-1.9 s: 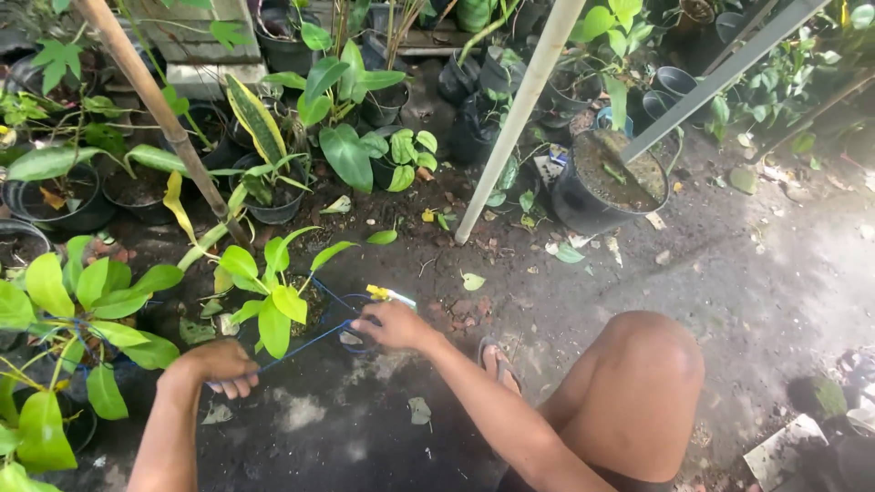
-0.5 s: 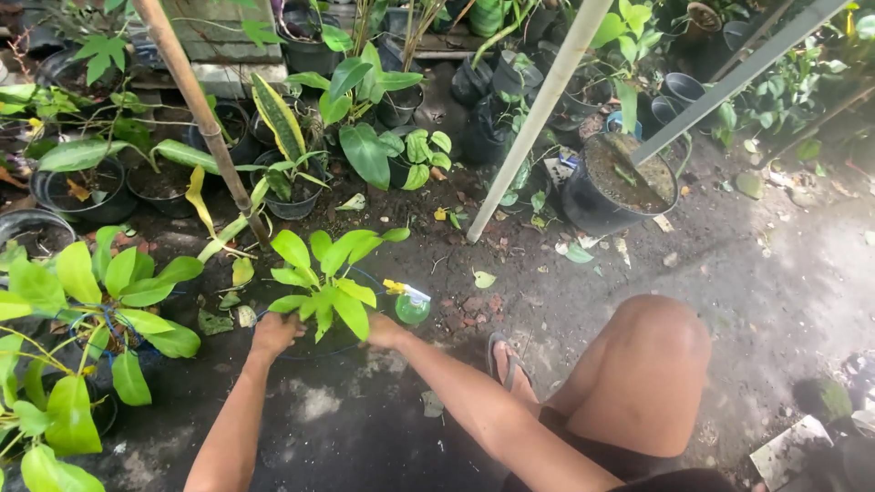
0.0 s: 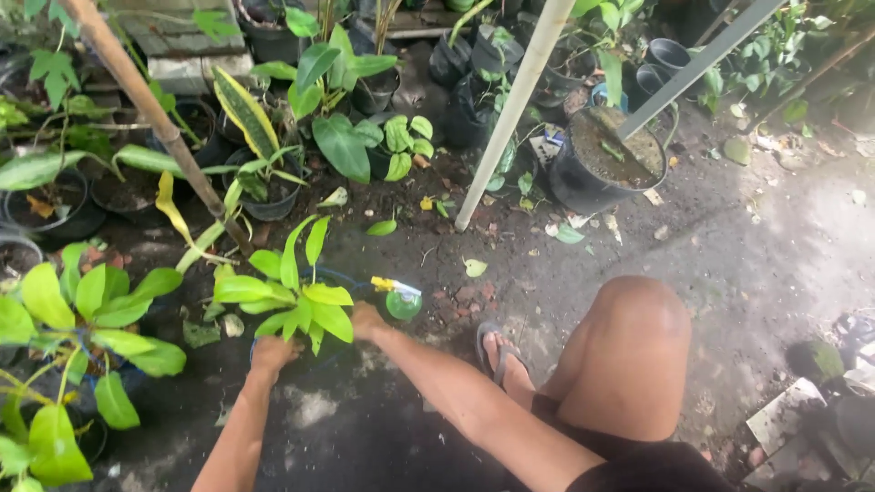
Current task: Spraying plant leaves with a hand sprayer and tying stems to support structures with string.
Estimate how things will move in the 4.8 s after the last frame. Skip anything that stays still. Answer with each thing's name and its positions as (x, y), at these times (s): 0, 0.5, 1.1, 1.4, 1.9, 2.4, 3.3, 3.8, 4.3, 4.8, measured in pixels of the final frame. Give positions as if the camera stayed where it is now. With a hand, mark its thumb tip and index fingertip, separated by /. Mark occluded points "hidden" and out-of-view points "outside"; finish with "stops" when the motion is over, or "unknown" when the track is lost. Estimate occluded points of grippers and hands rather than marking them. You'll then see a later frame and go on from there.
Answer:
green spray bottle with yellow and white trigger: (402, 299) (402, 299) (393, 297) (396, 304) (409, 327) (403, 389) (393, 412) (416, 381) (412, 367) (400, 374)
thin blue string: (327, 345) (333, 332) (347, 346) stops
left hand: (295, 333)/(294, 344) (320, 332)/(326, 331) (334, 346)/(327, 344) (337, 372)/(335, 375) (277, 335)/(282, 341) (259, 332)/(253, 338) (230, 336)/(237, 337) (250, 333)/(255, 324) (247, 323)/(264, 305) (246, 289)/(248, 278)
right hand: (337, 321)/(346, 318) (346, 318)/(343, 304) (391, 302)/(392, 280) (395, 305)/(398, 297) (408, 289)/(412, 290) (371, 361)/(375, 358) (357, 364)/(365, 377) (398, 324)/(393, 322) (397, 310)/(408, 318) (400, 333)/(395, 331)

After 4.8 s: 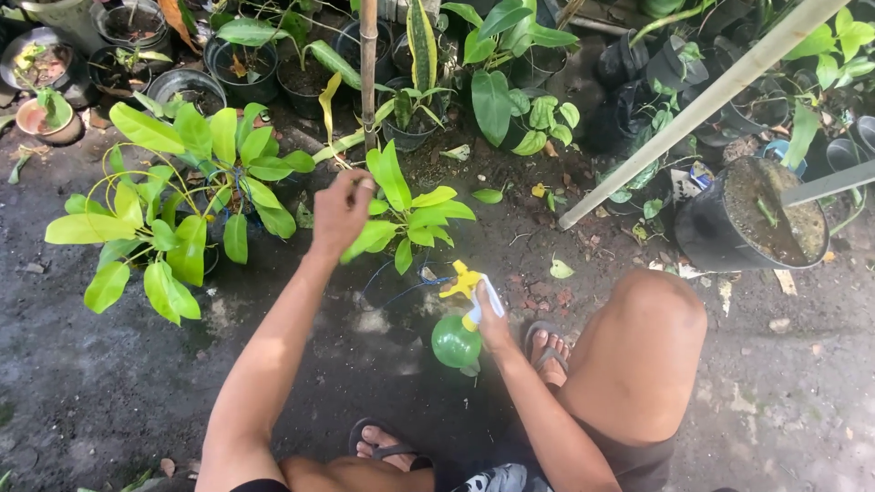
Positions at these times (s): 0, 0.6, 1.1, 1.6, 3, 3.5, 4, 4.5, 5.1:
green spray bottle with yellow and white trigger: (465, 324) (508, 316) (465, 347) (443, 352) (496, 293) (475, 316) (480, 310) (483, 306) (469, 317)
left hand: (372, 190)/(377, 183) (391, 202)/(386, 193) (392, 194)/(381, 180) (378, 199)/(371, 171) (394, 270)/(401, 236) (367, 249)/(342, 245) (438, 219)/(440, 198) (399, 188)/(399, 198) (362, 202)/(344, 194)
right hand: (478, 290)/(471, 289) (544, 277)/(529, 274) (470, 312)/(462, 311) (448, 317)/(441, 322) (537, 252)/(512, 252) (494, 263)/(478, 264) (514, 262)/(485, 264) (525, 258)/(489, 257) (500, 268)/(473, 270)

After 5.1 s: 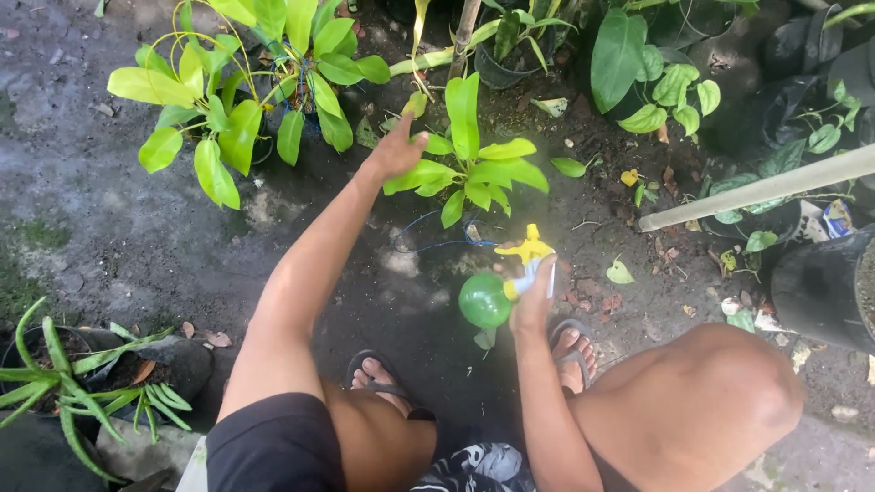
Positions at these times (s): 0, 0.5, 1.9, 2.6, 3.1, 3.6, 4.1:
green spray bottle with yellow and white trigger: (503, 291) (505, 298) (502, 296) (493, 300) (474, 308) (463, 306) (458, 315)
left hand: (428, 130)/(412, 114) (488, 149)/(500, 146) (497, 212)/(508, 186) (414, 134)/(411, 132) (411, 178)/(407, 172) (387, 158)/(389, 143) (411, 164)/(412, 154)
right hand: (555, 252)/(524, 243) (568, 256)/(521, 247) (550, 273)/(533, 258) (533, 256)/(522, 260) (517, 270)/(493, 260) (505, 274)/(483, 266) (492, 278)/(482, 272)

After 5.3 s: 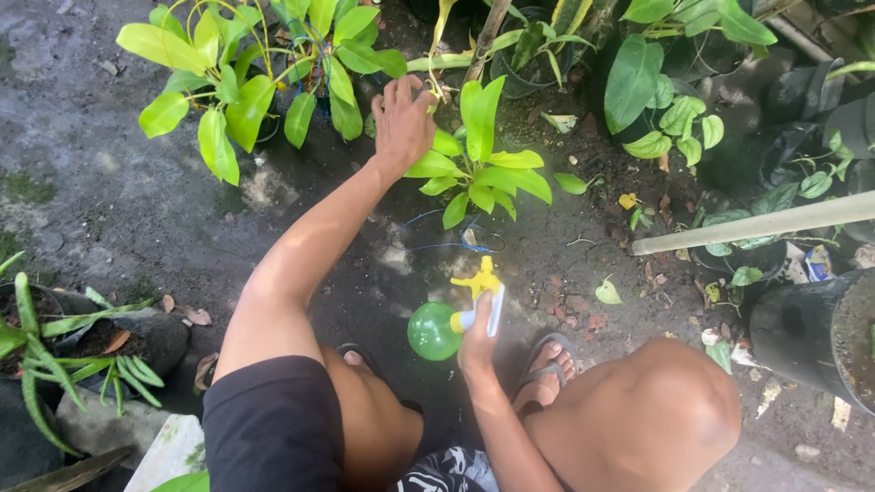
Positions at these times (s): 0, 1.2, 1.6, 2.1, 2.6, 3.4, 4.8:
left hand: (429, 110)/(433, 106) (489, 162)/(474, 142) (465, 112)/(457, 89) (510, 183)/(515, 145) (470, 106)/(460, 87) (444, 205)/(469, 200) (444, 168)/(441, 160)
right hand: (488, 293)/(475, 276) (488, 308)/(468, 283) (500, 297)/(487, 279) (499, 306)/(490, 287) (472, 299)/(460, 288) (467, 299)/(467, 289) (470, 305)/(465, 295)

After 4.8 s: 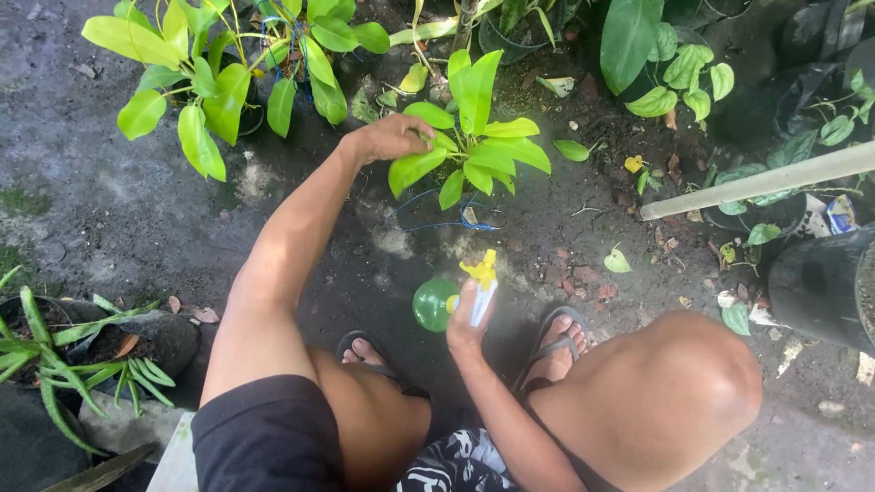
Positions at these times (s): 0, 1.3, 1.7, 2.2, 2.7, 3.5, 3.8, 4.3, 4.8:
green spray bottle with yellow and white trigger: (448, 301) (458, 302) (434, 311) (454, 297) (452, 304) (435, 309) (445, 303) (444, 308) (451, 305)
left hand: (433, 146)/(430, 138) (402, 96)/(399, 97) (397, 85)/(404, 79) (373, 93)/(378, 92) (408, 101)/(407, 99) (398, 95)/(390, 108) (394, 93)/(389, 105) (395, 94)/(392, 106) (397, 100)/(395, 103)
right hand: (469, 286)/(465, 276) (478, 282)/(470, 265) (443, 289)/(433, 273) (478, 285)/(468, 267) (475, 291)/(473, 267) (450, 287)/(441, 271) (469, 284)/(463, 267) (466, 289)/(455, 275) (475, 288)/(467, 274)

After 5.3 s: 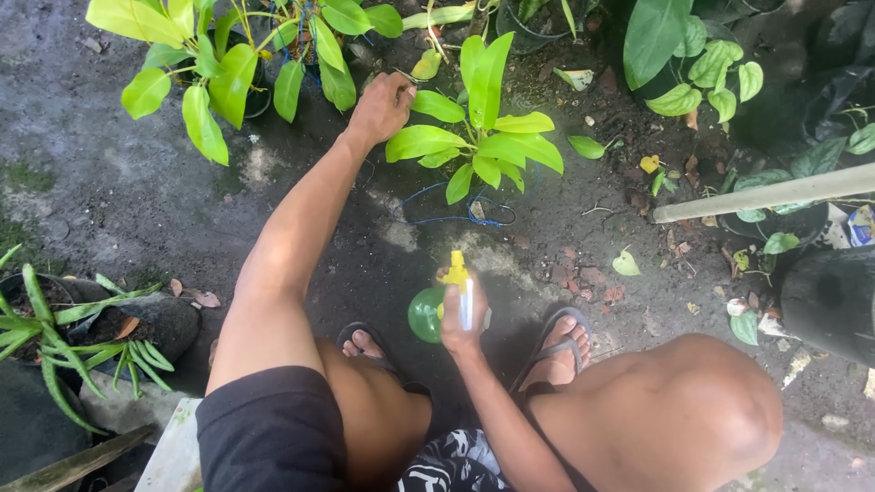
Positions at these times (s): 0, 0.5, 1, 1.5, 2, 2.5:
green spray bottle with yellow and white trigger: (440, 309) (460, 301) (450, 303) (459, 295) (543, 252) (546, 217)
left hand: (413, 90)/(409, 93) (414, 90)/(410, 94) (414, 92)/(409, 96) (414, 91)/(410, 92) (380, 147)/(378, 150) (405, 181)/(415, 185)
right hand: (455, 287)/(451, 267) (491, 287)/(478, 271) (471, 281)/(462, 268) (480, 274)/(480, 260) (544, 257)/(566, 257) (483, 229)/(495, 216)

